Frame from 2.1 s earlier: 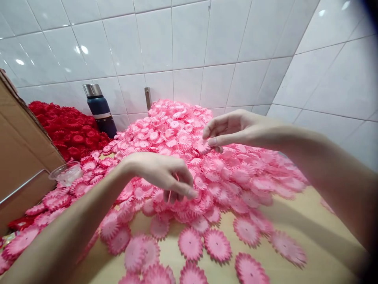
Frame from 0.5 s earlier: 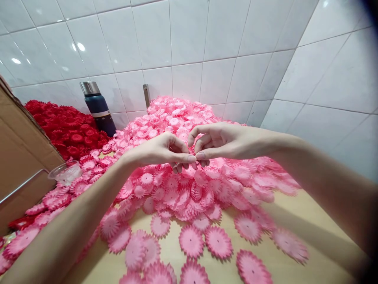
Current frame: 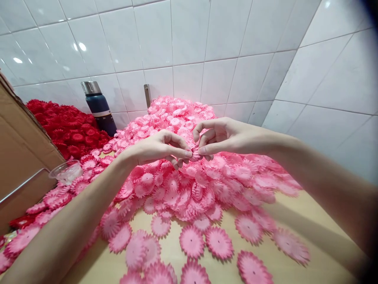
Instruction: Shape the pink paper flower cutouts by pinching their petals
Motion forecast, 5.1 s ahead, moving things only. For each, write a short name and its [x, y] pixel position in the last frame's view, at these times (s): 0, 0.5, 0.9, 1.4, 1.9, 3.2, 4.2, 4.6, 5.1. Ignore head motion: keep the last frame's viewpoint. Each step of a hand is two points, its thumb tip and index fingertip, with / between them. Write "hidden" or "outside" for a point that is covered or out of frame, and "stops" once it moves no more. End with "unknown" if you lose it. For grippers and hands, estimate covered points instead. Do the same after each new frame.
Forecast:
pink paper flower cutout: [195, 152] [198, 148] [190, 148] [225, 121] hidden hidden hidden hidden hidden
small stack of pink paper flower cutouts: hidden hidden hidden hidden hidden hidden [171, 138] [173, 149] [192, 140]
left hand: [192, 158]/[191, 161] [181, 150]/[178, 156] [192, 147]/[189, 154] [194, 157]/[177, 161] [189, 144]/[177, 155] [181, 131]/[172, 130] [175, 135]/[177, 133] [178, 143]/[184, 122] [200, 150]/[190, 155]
right hand: [200, 156]/[196, 146] [207, 149]/[206, 148] [192, 154]/[194, 151] [220, 122]/[222, 121] [218, 127]/[219, 125] [196, 146]/[189, 143] [199, 144]/[194, 137] [199, 144]/[193, 136] [195, 146]/[187, 136]

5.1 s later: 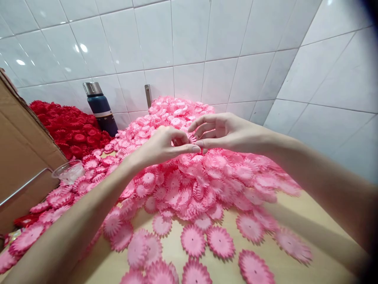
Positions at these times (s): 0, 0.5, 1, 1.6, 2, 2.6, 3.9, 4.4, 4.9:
small stack of pink paper flower cutouts: [193, 140] [193, 145] [193, 143] [198, 142] [198, 145] [210, 139] [198, 142] [212, 131] [197, 143]
left hand: [201, 150]/[191, 154] [197, 154]/[190, 160] [198, 152]/[193, 160] [206, 153]/[194, 161] [201, 151]/[196, 160] [178, 152]/[172, 153] [203, 153]/[193, 160] [184, 151]/[174, 156] [206, 156]/[193, 160]
right hand: [196, 146]/[188, 135] [197, 148]/[185, 138] [197, 151]/[185, 138] [204, 151]/[191, 137] [207, 153]/[193, 138] [217, 145]/[212, 136] [202, 154]/[192, 141] [211, 136]/[213, 127] [199, 148]/[198, 144]

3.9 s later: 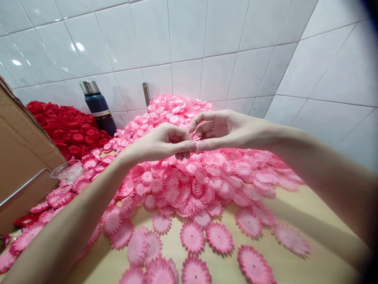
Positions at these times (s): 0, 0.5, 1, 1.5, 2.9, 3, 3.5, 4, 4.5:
small stack of pink paper flower cutouts: [196, 140] [210, 128] [195, 141] stops
left hand: [201, 150]/[191, 158] [182, 148]/[172, 154] [204, 153]/[191, 157] [202, 154]/[192, 160] [195, 148]/[194, 155] [196, 147]/[194, 155] [194, 144]/[192, 152] [202, 139]/[193, 153] [199, 141]/[191, 151]
right hand: [200, 151]/[190, 138] [209, 133]/[211, 124] [197, 145]/[196, 141] [202, 148]/[196, 136] [200, 146]/[192, 134] [198, 149]/[190, 135] [196, 144]/[193, 135] [197, 141]/[191, 135] [197, 139]/[191, 133]

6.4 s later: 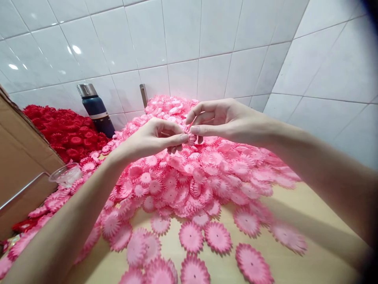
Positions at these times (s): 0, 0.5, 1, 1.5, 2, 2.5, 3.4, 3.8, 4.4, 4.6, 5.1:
small stack of pink paper flower cutouts: [190, 134] [193, 128] [194, 126] [186, 130] [188, 136] [189, 137] [190, 130] [187, 130] [188, 129] [187, 130] [206, 119]
left hand: [193, 142]/[189, 148] [177, 137]/[169, 145] [183, 144]/[169, 144] [194, 139]/[186, 145] [188, 139]/[186, 145] [192, 139]/[190, 146] [195, 136]/[181, 145] [193, 135]/[187, 143] [188, 133]/[186, 138] [181, 134]/[180, 139] [168, 133]/[163, 137]
right hand: [190, 135]/[186, 130] [199, 128]/[200, 117] [201, 127]/[202, 118] [187, 133]/[188, 126] [189, 136]/[187, 126] [190, 137]/[189, 123] [189, 134]/[191, 126] [187, 135]/[192, 125] [192, 131]/[197, 119] [196, 129]/[202, 120] [206, 123]/[213, 115]

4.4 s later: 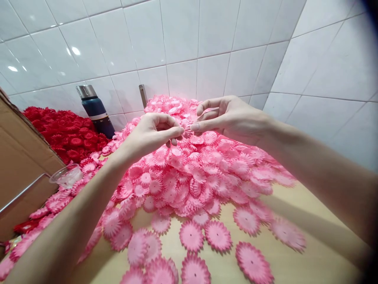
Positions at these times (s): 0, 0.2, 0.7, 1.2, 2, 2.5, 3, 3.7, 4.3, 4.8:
small stack of pink paper flower cutouts: [187, 129] [186, 130] [205, 119] [188, 130] [186, 130] [186, 130] [186, 129] [186, 131] stops
left hand: [187, 133]/[185, 138] [180, 134]/[180, 138] [167, 133]/[163, 137] [194, 134]/[184, 141] [192, 134]/[186, 143] [188, 136]/[184, 144] [190, 132]/[185, 143] [190, 137]/[185, 144] stops
right hand: [191, 131]/[196, 119] [195, 129]/[201, 120] [205, 123]/[212, 115] [186, 137]/[190, 129] [184, 133]/[193, 125] [185, 132]/[194, 125] [185, 130]/[194, 122] [185, 133]/[193, 126] [183, 131]/[190, 126] [188, 138]/[190, 126]

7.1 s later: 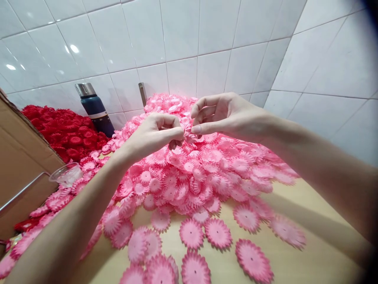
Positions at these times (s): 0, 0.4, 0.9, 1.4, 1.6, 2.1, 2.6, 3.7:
small stack of pink paper flower cutouts: [188, 132] [196, 123] [209, 113] [205, 117] [202, 119] [197, 125] [197, 125] [195, 129]
left hand: [183, 137]/[181, 145] [175, 133]/[172, 140] [176, 132]/[166, 137] [175, 130]/[179, 132] [181, 131]/[177, 125] [172, 114]/[165, 125] [170, 115]/[163, 126] [175, 126]/[173, 111]
right hand: [193, 133]/[192, 122] [201, 123]/[203, 113] [209, 116]/[212, 109] [206, 118]/[207, 112] [204, 121]/[205, 114] [198, 126]/[200, 120] [197, 128]/[198, 123] [195, 131]/[196, 126]

